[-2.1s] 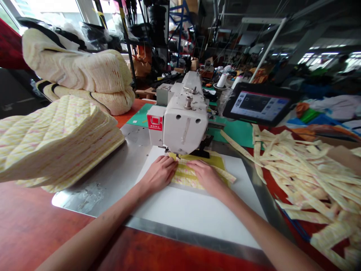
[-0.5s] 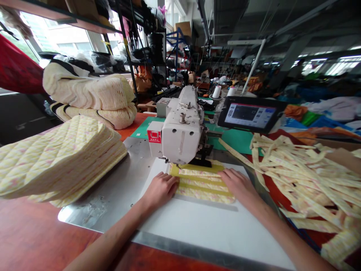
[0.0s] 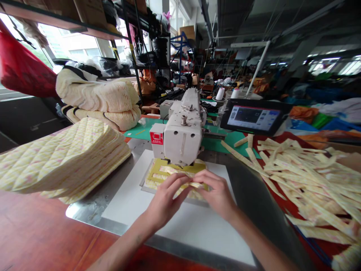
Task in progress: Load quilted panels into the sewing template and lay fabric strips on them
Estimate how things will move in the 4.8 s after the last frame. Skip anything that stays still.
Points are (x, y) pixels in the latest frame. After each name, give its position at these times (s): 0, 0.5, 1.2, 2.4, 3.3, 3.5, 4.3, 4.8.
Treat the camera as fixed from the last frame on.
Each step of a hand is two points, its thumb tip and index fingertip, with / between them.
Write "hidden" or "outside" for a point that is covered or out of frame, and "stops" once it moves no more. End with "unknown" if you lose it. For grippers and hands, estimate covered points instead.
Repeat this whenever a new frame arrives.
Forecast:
yellow quilted panel: (169, 174) (169, 174) (169, 174) (169, 174) (169, 174) (169, 174) (152, 172) (151, 173)
yellow fabric strip: (183, 175) (164, 170) (167, 169) (170, 171) (168, 162) (168, 162) (164, 162) (163, 162)
left hand: (188, 190)/(193, 182) (174, 179)/(173, 181) (173, 180)/(173, 182) (188, 185)/(190, 184) (182, 178)/(180, 179) (181, 178)/(180, 179) (175, 176)/(181, 174) (174, 177)/(182, 175)
right hand: (195, 184)/(192, 182) (174, 182)/(174, 182) (177, 180)/(177, 181) (190, 181)/(188, 177) (199, 172)/(196, 169) (195, 174)/(194, 172) (189, 176)/(182, 171) (188, 181)/(182, 176)

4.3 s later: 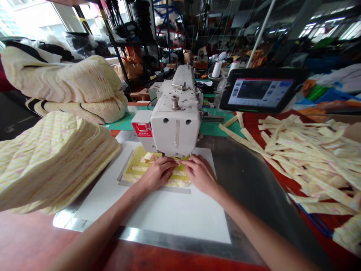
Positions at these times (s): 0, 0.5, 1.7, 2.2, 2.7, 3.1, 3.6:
yellow quilted panel: (144, 170) (144, 169) (171, 174) (184, 168) (161, 170) (161, 170) (201, 175)
yellow fabric strip: (157, 157) (156, 157) (165, 158) (202, 163) stops
left hand: (172, 168)/(179, 165) (172, 169)/(180, 166) (170, 165)/(171, 167) (230, 167)/(232, 166) (171, 190)/(172, 185) (167, 206)/(172, 201) (178, 210)/(180, 204)
right hand: (187, 166)/(180, 161) (188, 172)/(180, 167) (185, 171)/(181, 169) (187, 178)/(185, 172) (207, 175)/(203, 172) (234, 188)/(232, 180) (232, 183)/(234, 184)

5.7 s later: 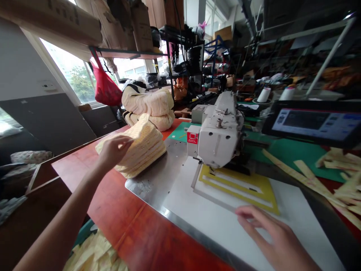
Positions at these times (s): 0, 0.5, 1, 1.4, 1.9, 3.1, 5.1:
yellow quilted panel: (129, 135) (197, 222) (230, 218) (234, 190) (233, 190) (229, 190) (229, 190)
left hand: (133, 140)/(134, 142) (193, 261)/(204, 258) (195, 221)/(203, 216) (203, 191)/(207, 189) (197, 189)/(203, 185) (199, 192)/(200, 191) unknown

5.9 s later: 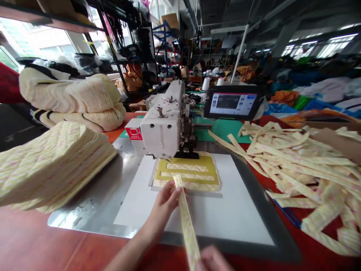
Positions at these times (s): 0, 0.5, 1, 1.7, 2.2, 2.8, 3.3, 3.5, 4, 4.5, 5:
yellow quilted panel: (187, 175) (187, 175) (187, 175) (187, 175) (187, 175) (187, 175) (187, 175) (187, 175) (179, 178) (179, 175) (178, 174)
yellow fabric strip: (187, 222) (186, 235) (187, 237) (190, 240) (205, 177) (195, 165) (191, 164) (192, 166) (196, 165) stops
left hand: (184, 188)/(185, 187) (185, 192)/(186, 197) (186, 197)/(185, 199) (185, 197)/(181, 199) (178, 196)/(176, 193) (153, 194)/(156, 194) (161, 178)/(166, 174) (165, 176)/(169, 171) (163, 176)/(167, 169) (167, 173)/(169, 172) (160, 174)/(163, 173)

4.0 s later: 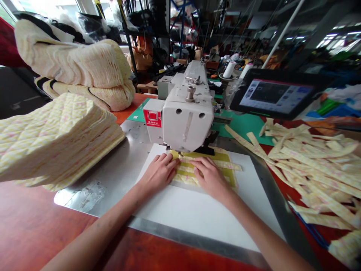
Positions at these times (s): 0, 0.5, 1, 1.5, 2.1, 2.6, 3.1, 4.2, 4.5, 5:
yellow quilted panel: (191, 173) (190, 169) (189, 168) (198, 172) (187, 170) (148, 160) stops
yellow fabric strip: (213, 163) (217, 161) (215, 161) (208, 163) (194, 162) (167, 158) (163, 156) (166, 155) (167, 155) (165, 150)
left hand: (175, 169)/(179, 162) (180, 166)/(181, 166) (172, 166)/(175, 166) (177, 171)/(180, 170) (178, 176)/(183, 175) (177, 176)/(184, 171) (175, 168)/(173, 167) (177, 169)/(175, 168) (186, 167)/(184, 168) (182, 170)/(184, 169)
right hand: (196, 168)/(188, 162) (200, 163)/(192, 158) (197, 159)/(191, 158) (212, 161)/(211, 161) (209, 163)/(211, 165) (182, 174)/(180, 170) (179, 168)/(178, 164) (180, 167)/(180, 166) (189, 167)/(187, 166) (203, 162)/(202, 161)

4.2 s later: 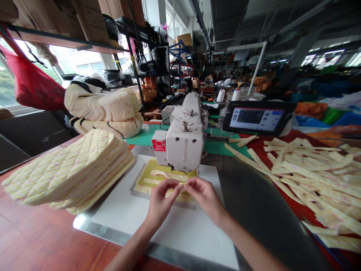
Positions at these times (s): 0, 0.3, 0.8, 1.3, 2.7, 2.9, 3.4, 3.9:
yellow fabric strip: (171, 175) (172, 175) (173, 170) (171, 170) (165, 170) (166, 170) stops
left hand: (181, 188)/(180, 187) (189, 185)/(188, 187) (186, 189)/(188, 188) (187, 185)/(186, 185) (178, 182)/(185, 180) (178, 182)/(186, 181) (178, 184)/(183, 181) (181, 182)/(185, 177)
right hand: (184, 185)/(185, 186) (191, 185)/(191, 185) (205, 180)/(205, 180) (204, 180)/(204, 180) (191, 183)/(187, 178) (192, 188)/(186, 183) (194, 185)/(186, 182) (199, 183)/(191, 179)

